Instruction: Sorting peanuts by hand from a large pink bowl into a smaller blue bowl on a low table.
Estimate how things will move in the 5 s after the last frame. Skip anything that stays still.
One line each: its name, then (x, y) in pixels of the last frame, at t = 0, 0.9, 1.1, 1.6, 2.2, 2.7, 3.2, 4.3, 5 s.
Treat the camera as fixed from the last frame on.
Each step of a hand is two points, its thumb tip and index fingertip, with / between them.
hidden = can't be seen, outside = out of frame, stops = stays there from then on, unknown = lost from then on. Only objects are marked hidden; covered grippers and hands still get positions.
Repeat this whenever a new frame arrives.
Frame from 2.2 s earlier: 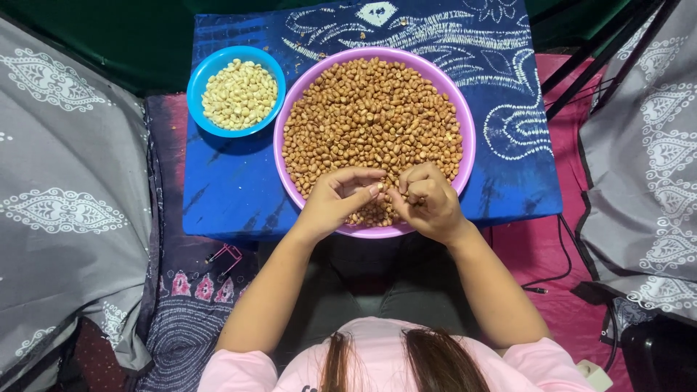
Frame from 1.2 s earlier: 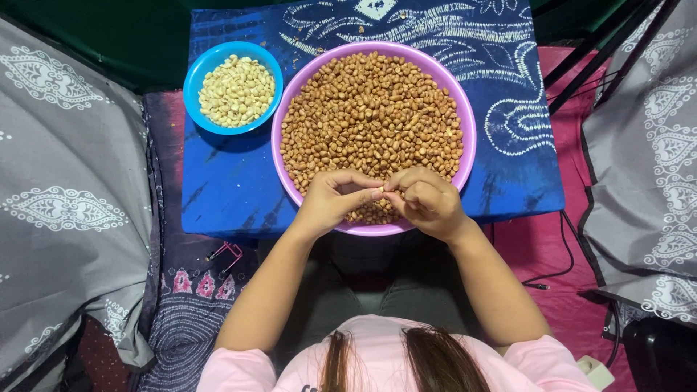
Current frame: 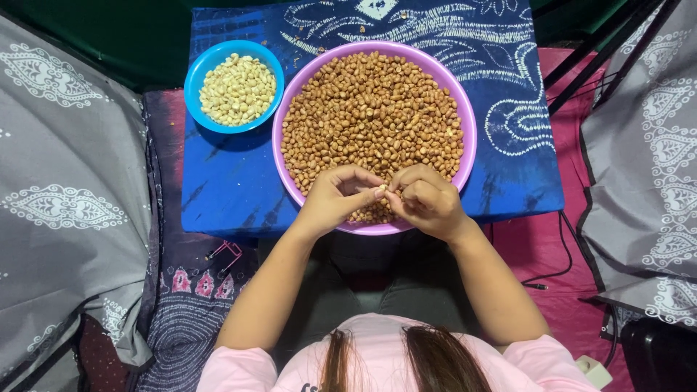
right hand: (389, 190)/(415, 208) (387, 190)/(412, 208) (387, 189)/(411, 209) (389, 190)/(410, 204) (387, 193)/(413, 210) (386, 195)/(405, 211) (387, 196)/(401, 211) (388, 192)/(403, 210) (390, 196)/(411, 211)

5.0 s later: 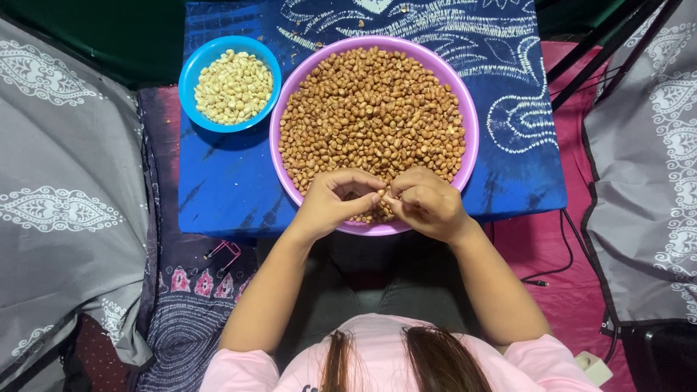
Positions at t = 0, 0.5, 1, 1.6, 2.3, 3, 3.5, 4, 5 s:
right hand: (389, 195)/(410, 210) (383, 194)/(405, 208) (383, 193)/(411, 213) (389, 187)/(409, 208) (385, 192)/(395, 201) (386, 192)/(402, 203) (386, 194)/(399, 206) (385, 197)/(394, 205) (386, 192)/(395, 199)

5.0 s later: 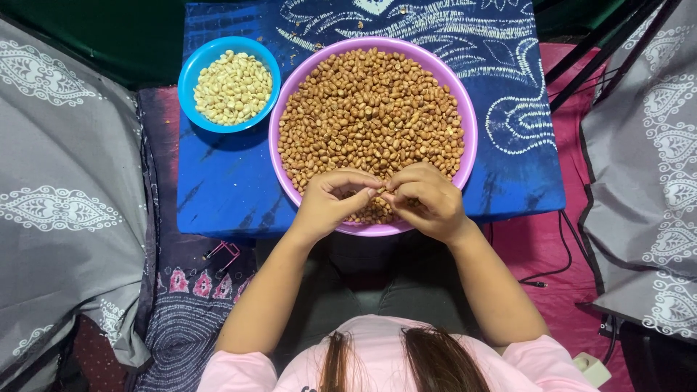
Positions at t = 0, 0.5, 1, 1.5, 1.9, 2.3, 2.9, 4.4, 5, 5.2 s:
right hand: (387, 192)/(396, 199) (388, 191)/(406, 209) (386, 187)/(405, 209) (387, 191)/(397, 201) (385, 192)/(405, 203) (384, 193)/(411, 211) (387, 193)/(413, 208) (386, 194)/(409, 211) (386, 194)/(412, 210) (389, 188)/(412, 206)

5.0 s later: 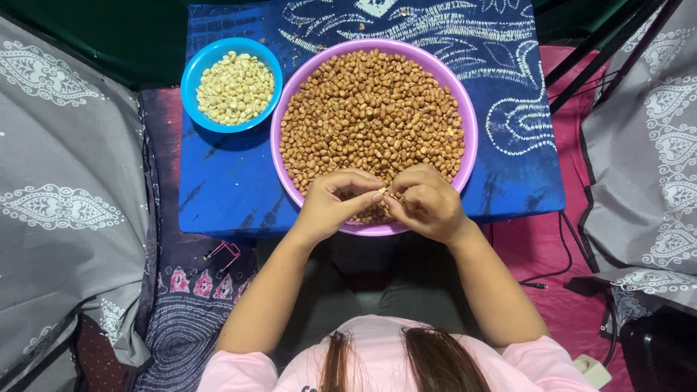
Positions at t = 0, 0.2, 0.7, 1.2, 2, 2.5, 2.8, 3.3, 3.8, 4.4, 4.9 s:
right hand: (387, 194)/(413, 210) (391, 188)/(413, 205) (388, 187)/(412, 205) (388, 187)/(412, 209) (388, 189)/(411, 201) (388, 188)/(416, 207) (388, 189)/(417, 206) (390, 188)/(411, 204) (386, 191)/(391, 188) stops

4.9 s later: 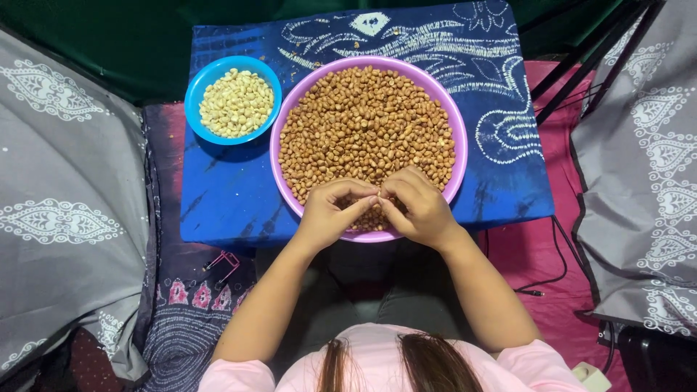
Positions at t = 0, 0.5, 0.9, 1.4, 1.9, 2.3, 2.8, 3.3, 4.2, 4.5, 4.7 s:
left hand: (373, 203)/(375, 196) (371, 200)/(368, 191) (369, 197)/(372, 183) (373, 206)/(378, 191) (376, 212)/(376, 195) (374, 218)/(373, 203) (372, 209)/(373, 196) (372, 208)/(375, 196) stops

